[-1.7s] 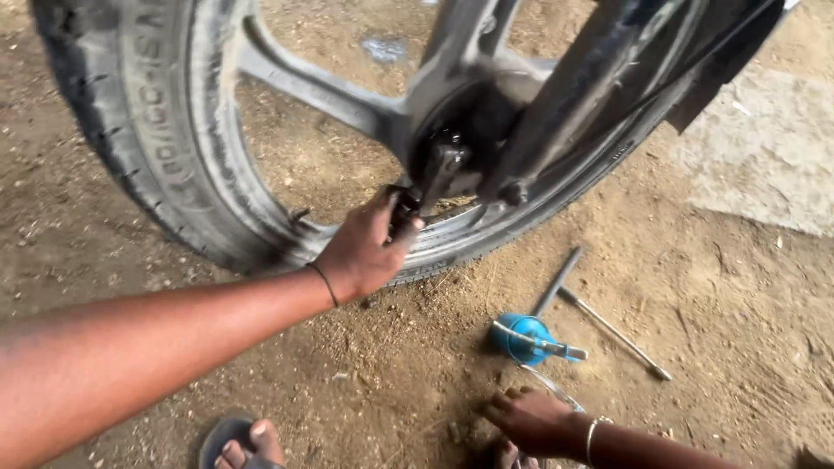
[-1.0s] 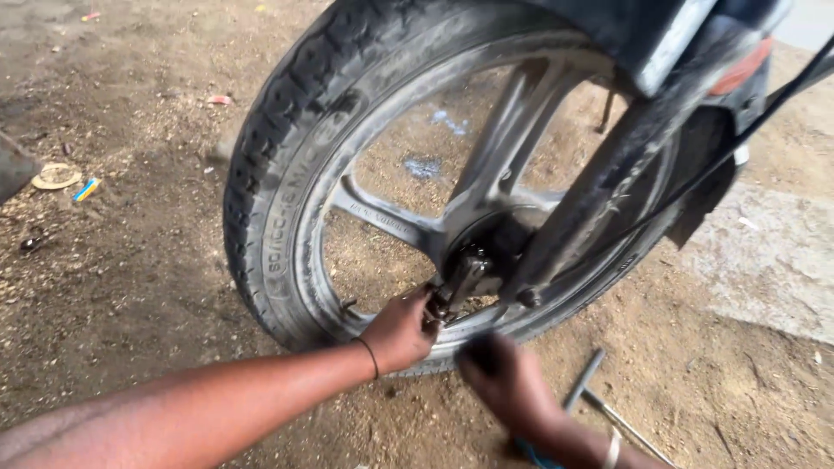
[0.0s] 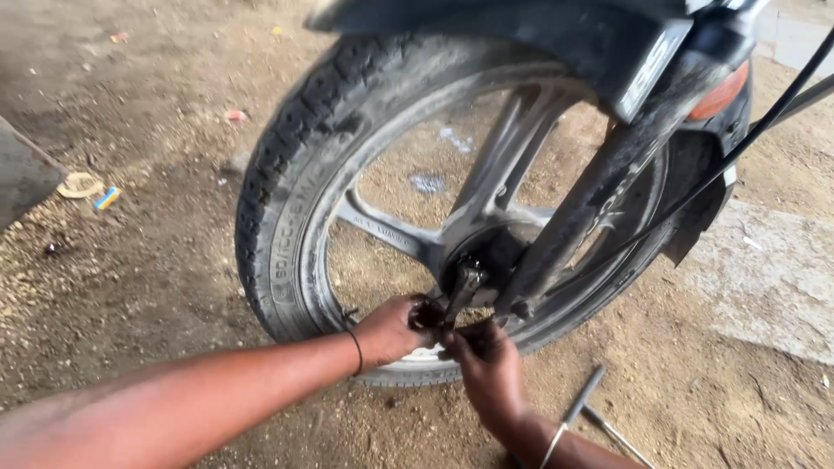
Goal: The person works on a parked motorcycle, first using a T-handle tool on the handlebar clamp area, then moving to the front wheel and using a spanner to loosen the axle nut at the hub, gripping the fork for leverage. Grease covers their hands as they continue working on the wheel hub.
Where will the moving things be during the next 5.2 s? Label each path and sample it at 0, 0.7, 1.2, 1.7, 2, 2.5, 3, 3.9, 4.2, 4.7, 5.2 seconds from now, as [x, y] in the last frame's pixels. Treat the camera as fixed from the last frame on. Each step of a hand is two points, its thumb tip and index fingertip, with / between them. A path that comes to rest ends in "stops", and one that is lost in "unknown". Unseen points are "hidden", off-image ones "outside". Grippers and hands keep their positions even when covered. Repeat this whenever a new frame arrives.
left hand: [439, 338]/[440, 325] [441, 338]/[440, 328] [446, 337]/[450, 316] [441, 333]/[432, 325] [430, 336]/[423, 329] [438, 335]/[429, 324] [436, 335]/[430, 324] [440, 332]/[433, 334] [421, 332]/[413, 336] [448, 333]/[451, 326] [433, 330]/[428, 332]
right hand: [449, 337]/[451, 335] [446, 339]/[451, 329] [453, 328]/[453, 325] [470, 321]/[462, 330] [471, 314]/[465, 320] [475, 310]/[470, 318] [476, 309]/[467, 318] [479, 318]/[469, 330] [520, 376]/[514, 372] [557, 439]/[547, 427] [477, 360]/[476, 335]

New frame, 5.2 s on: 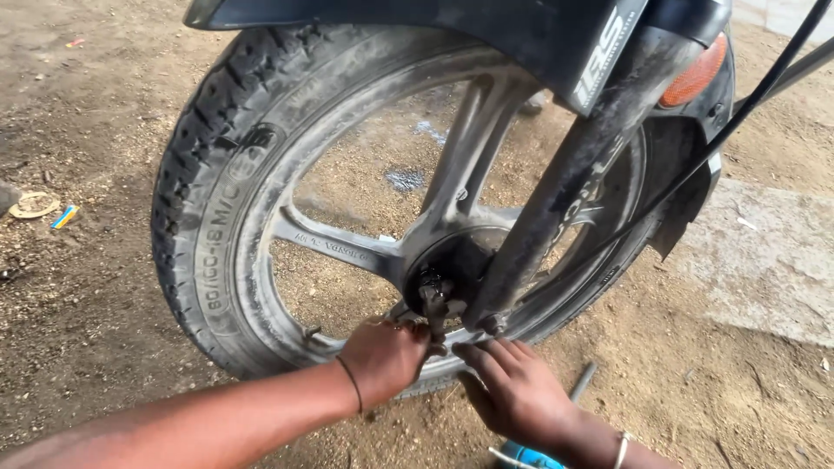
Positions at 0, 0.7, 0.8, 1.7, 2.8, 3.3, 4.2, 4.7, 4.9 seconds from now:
greasy metal brake lever arm: [435, 310] [433, 310] [434, 308] [431, 343] [414, 327] [441, 330] [431, 325] stops
small metal adjuster nut: hidden hidden hidden hidden hidden [411, 354] [400, 353] stops
left hand: [419, 344]/[415, 346] [396, 353]/[402, 355] [403, 355]/[405, 360] [388, 352]/[391, 346] [402, 325]/[436, 313] [419, 321]/[442, 302] [413, 313]/[430, 296] stops
right hand: [463, 380]/[460, 353] [474, 375]/[471, 362] [474, 377]/[469, 366] [376, 450]/[381, 438] [395, 389]/[404, 378] [405, 373]/[408, 361] [401, 365]/[394, 357] [401, 364]/[386, 344] [402, 362]/[392, 342]

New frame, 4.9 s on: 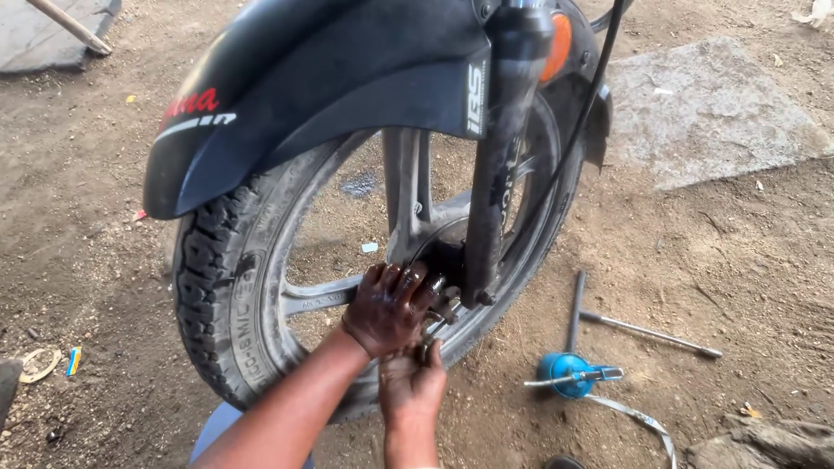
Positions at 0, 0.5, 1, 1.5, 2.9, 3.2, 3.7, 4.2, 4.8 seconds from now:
right hand: [438, 343]/[423, 332] [438, 342]/[426, 337] [421, 335]/[420, 334] [431, 341]/[422, 334] stops

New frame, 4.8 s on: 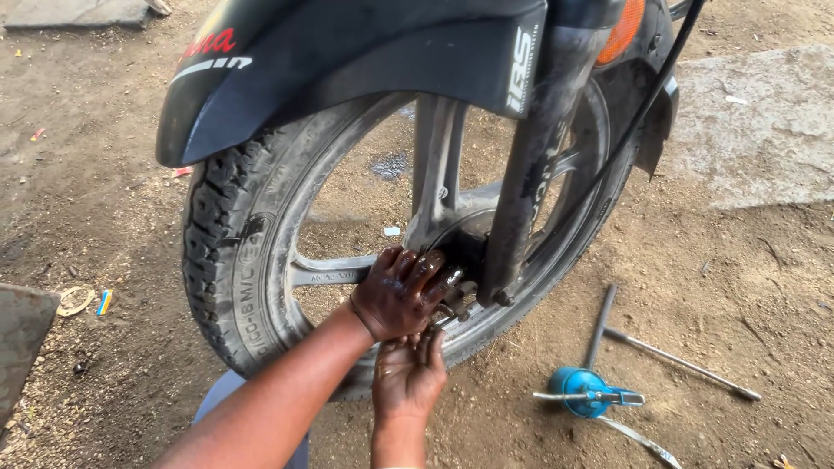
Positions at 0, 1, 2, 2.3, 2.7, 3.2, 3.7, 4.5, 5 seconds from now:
greasy metal brake lever arm: [457, 298] [458, 299] [457, 300] [455, 300] [454, 301] [447, 302] [445, 303] stops

